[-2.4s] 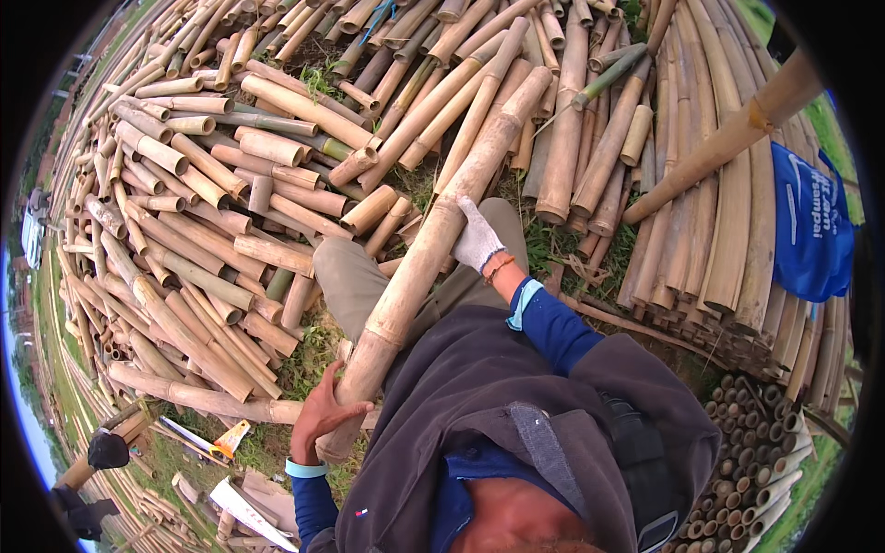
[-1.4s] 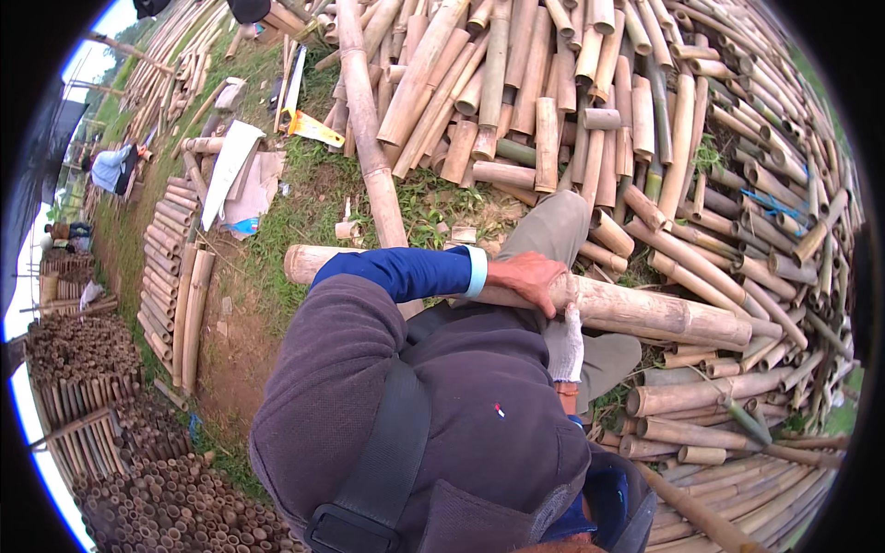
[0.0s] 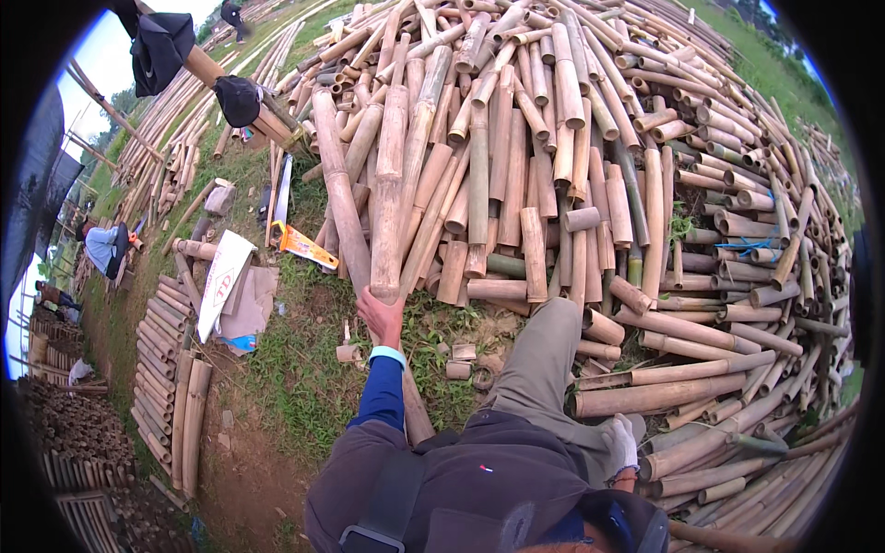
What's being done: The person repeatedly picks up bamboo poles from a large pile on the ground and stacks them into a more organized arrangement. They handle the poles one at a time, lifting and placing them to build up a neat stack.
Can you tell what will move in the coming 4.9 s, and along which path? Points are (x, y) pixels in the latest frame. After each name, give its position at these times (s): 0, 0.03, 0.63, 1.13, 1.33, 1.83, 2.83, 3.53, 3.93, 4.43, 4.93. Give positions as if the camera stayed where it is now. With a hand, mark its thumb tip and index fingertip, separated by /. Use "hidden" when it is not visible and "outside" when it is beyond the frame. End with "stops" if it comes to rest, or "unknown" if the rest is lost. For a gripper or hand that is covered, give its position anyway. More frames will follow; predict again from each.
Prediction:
thick pale bamboo pole: (389, 194) (382, 193) (376, 221) (408, 214) (432, 223) (536, 247) (640, 329) stops
tan bamboo pole with grey tip: (712, 473) (712, 473) (712, 473) (712, 473) (712, 473) (712, 473) (712, 473) (708, 467) (680, 440) (650, 440) (625, 389)
left hand: (402, 297)/(366, 285) (400, 297)/(361, 285) (394, 299)/(350, 299) (386, 300)/(344, 299) (379, 301)/(339, 290) (444, 303)/(428, 276) (505, 332)/(502, 307) (529, 326)/(528, 305) (613, 380)/(613, 362) (587, 434)/(595, 396) (474, 381)/(485, 349)
right hand: (619, 419)/(617, 411) (619, 421)/(617, 413) (619, 417)/(618, 410) (616, 419)/(617, 411) (634, 433)/(637, 432) (659, 446)/(667, 461) (675, 452)/(683, 466) (685, 472)/(680, 480) (635, 424)/(626, 412) (666, 452)/(659, 436) (610, 393)/(594, 378)

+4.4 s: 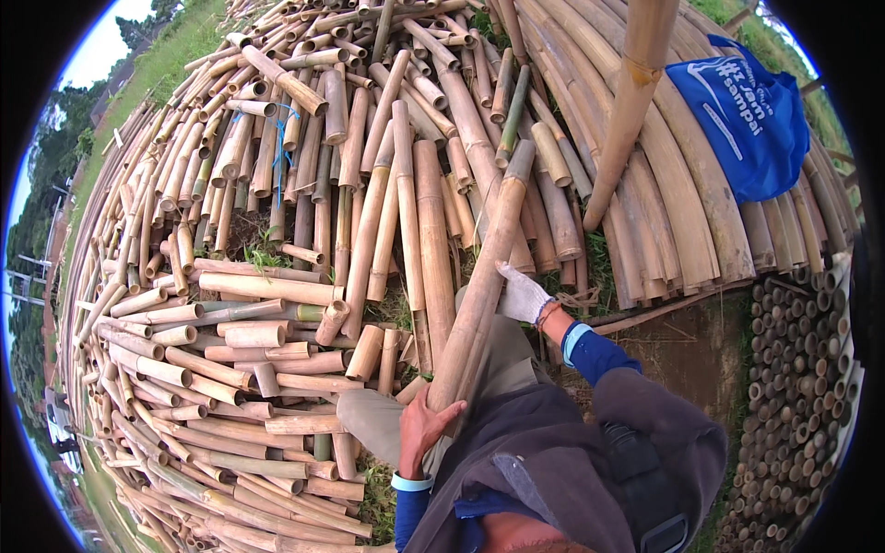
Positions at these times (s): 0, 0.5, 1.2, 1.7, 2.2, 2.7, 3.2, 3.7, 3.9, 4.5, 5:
tan bamboo pole with grey tip: (484, 283) (423, 338) (404, 72) (404, 72) (404, 72) (404, 72) (404, 72) (404, 72) (404, 72) hidden hidden
thick grey bamboo pole: (553, 200) (553, 200) (563, 190) (547, 199) (548, 195) (548, 197) (515, 185) (471, 268) (455, 300) (446, 361) (406, 420)
left hand: (461, 405)/(426, 386) (415, 512)/(390, 496) (423, 277)/(413, 247) (358, 439)/(344, 432) (380, 427)/(366, 418) (384, 428)/(371, 419) (390, 408)/(378, 401) (443, 336)/(459, 345) (430, 390)/(429, 378) (411, 517)/(372, 477) (434, 449)/(387, 409)
right hand: (494, 269)/(478, 275) (416, 385)/(407, 390) (548, 224)/(561, 218) (548, 245)/(574, 233) (546, 243)/(575, 227) (549, 240)/(576, 230) (540, 249)/(527, 248) (440, 390)/(423, 392) (451, 422)/(441, 419) (482, 252)/(462, 256) (426, 355)/(408, 360)

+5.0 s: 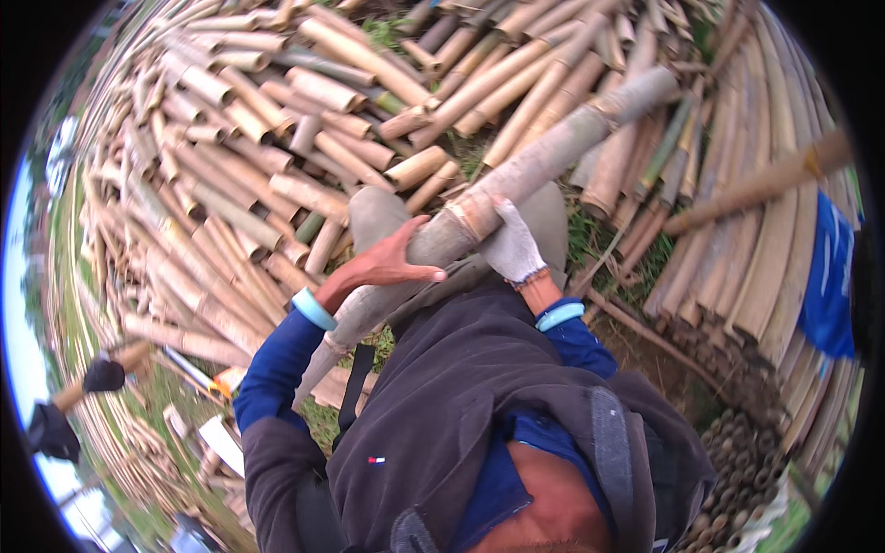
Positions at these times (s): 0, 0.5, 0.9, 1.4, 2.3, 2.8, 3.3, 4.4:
thick grey bamboo pole: (470, 221) (319, 329) (235, 397) (238, 382) (215, 343) (200, 335) stops
left hand: (440, 282)/(422, 216) (393, 315)/(354, 285) (303, 365)/(275, 374) (276, 366)/(258, 385) (290, 362)/(268, 374) (303, 332)/(279, 330) (323, 315)/(302, 306) (338, 281)/(325, 268)
right hand: (503, 197)/(479, 191) (379, 227)/(373, 213) (416, 198)/(408, 192) (520, 176)/(514, 177) (585, 220)/(594, 220) (617, 224)/(631, 239) (618, 215)/(639, 224) (620, 219)/(634, 223)

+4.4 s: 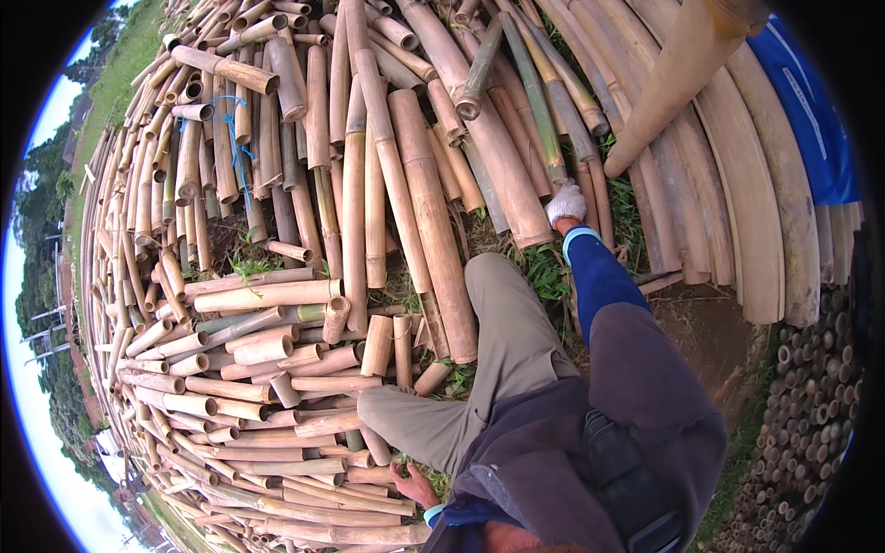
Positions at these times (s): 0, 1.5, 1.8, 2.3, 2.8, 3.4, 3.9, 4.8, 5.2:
long slender tan bamboo pole: (523, 138) (508, 128) (503, 93) (491, 93) (479, 124) (428, 271) (437, 336) (358, 255) (281, 239)
left hand: (409, 466)/(393, 464) (405, 453)/(394, 443) (400, 444)/(390, 435) (400, 449)/(393, 441) (393, 424)/(376, 416) (449, 345)/(429, 332) (438, 469)/(405, 453) (460, 476)/(431, 474) (388, 451)/(337, 460)
right hand: (552, 196)/(566, 185) (540, 187)/(532, 195) (532, 181)/(533, 180) (519, 159)/(534, 161) (517, 215)/(505, 210) (452, 454)/(449, 443) (459, 248)/(449, 248) (416, 439)/(407, 432) (262, 293)/(272, 289)

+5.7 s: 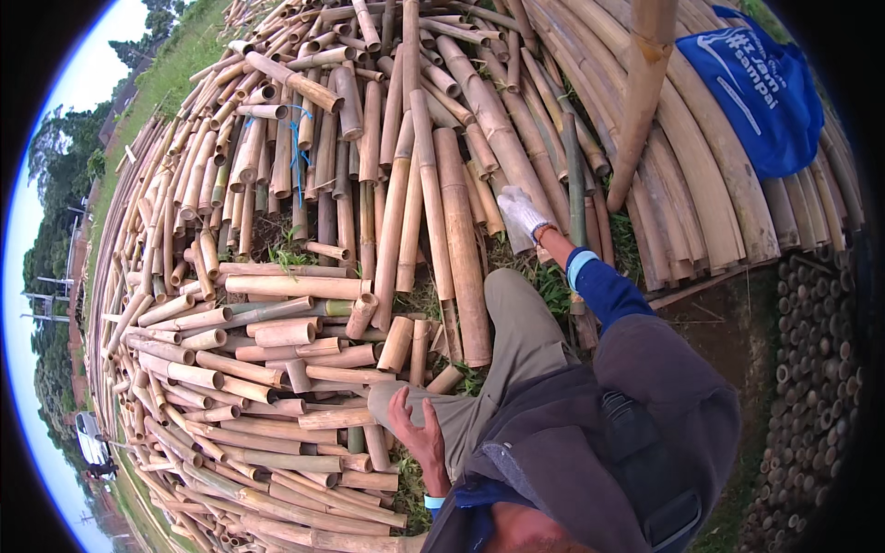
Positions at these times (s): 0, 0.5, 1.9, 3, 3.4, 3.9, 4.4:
thin green bamboo pole: (575, 187) (567, 217) (545, 209) stops
thick pinkish bamboo pole: (499, 135) (499, 135) (479, 184) (442, 483) (415, 518) outside outside
left hand: (423, 404)/(402, 393) (427, 401)/(408, 390) (449, 377)/(437, 367) (477, 461)/(441, 428) (461, 433)/(407, 407) (415, 541)/outside outside
right hand: (489, 200)/(496, 189) (560, 260)/(577, 256) (503, 248)/(499, 251) (472, 274)/(457, 290) (417, 375)/(414, 378) (391, 417)/(385, 411) (482, 291)/(478, 291)

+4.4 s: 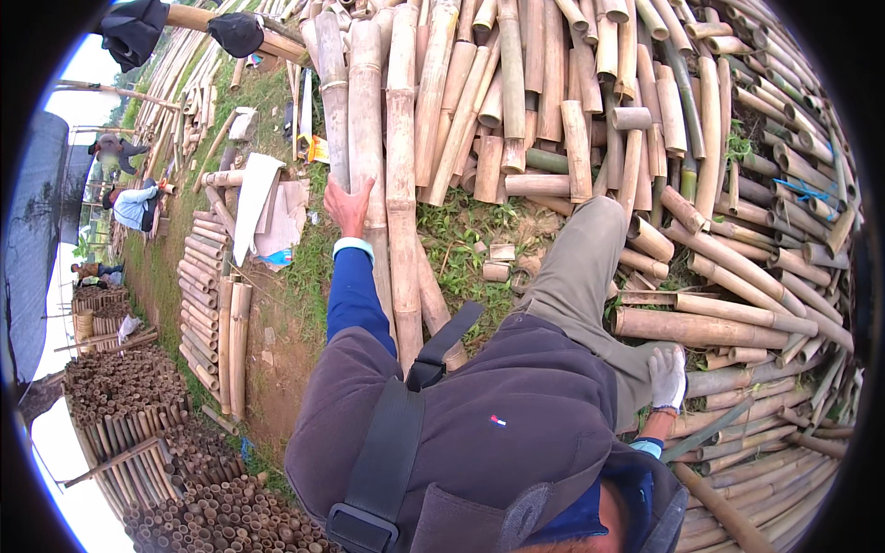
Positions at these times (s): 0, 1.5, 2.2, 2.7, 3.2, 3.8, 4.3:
thick pinkish bamboo pole: (368, 180) (466, 137) stops
wide orange-brown bamboo pole: hidden (700, 315) (711, 334) (694, 331) (515, 108) (352, 141) (372, 143)
left hand: (374, 179)/(328, 173) (610, 328)/(623, 294) (685, 323)/(660, 345) (600, 355)/(601, 330) (502, 253)/(458, 207) (383, 251)/(337, 234) (405, 247)/(364, 220)
right hand: (680, 354)/(675, 344) (685, 378)/(686, 395) (685, 363)/(690, 391) (655, 382)/(663, 387) (656, 384)/(657, 390) (654, 301)/(653, 309) (657, 291)/(652, 300)

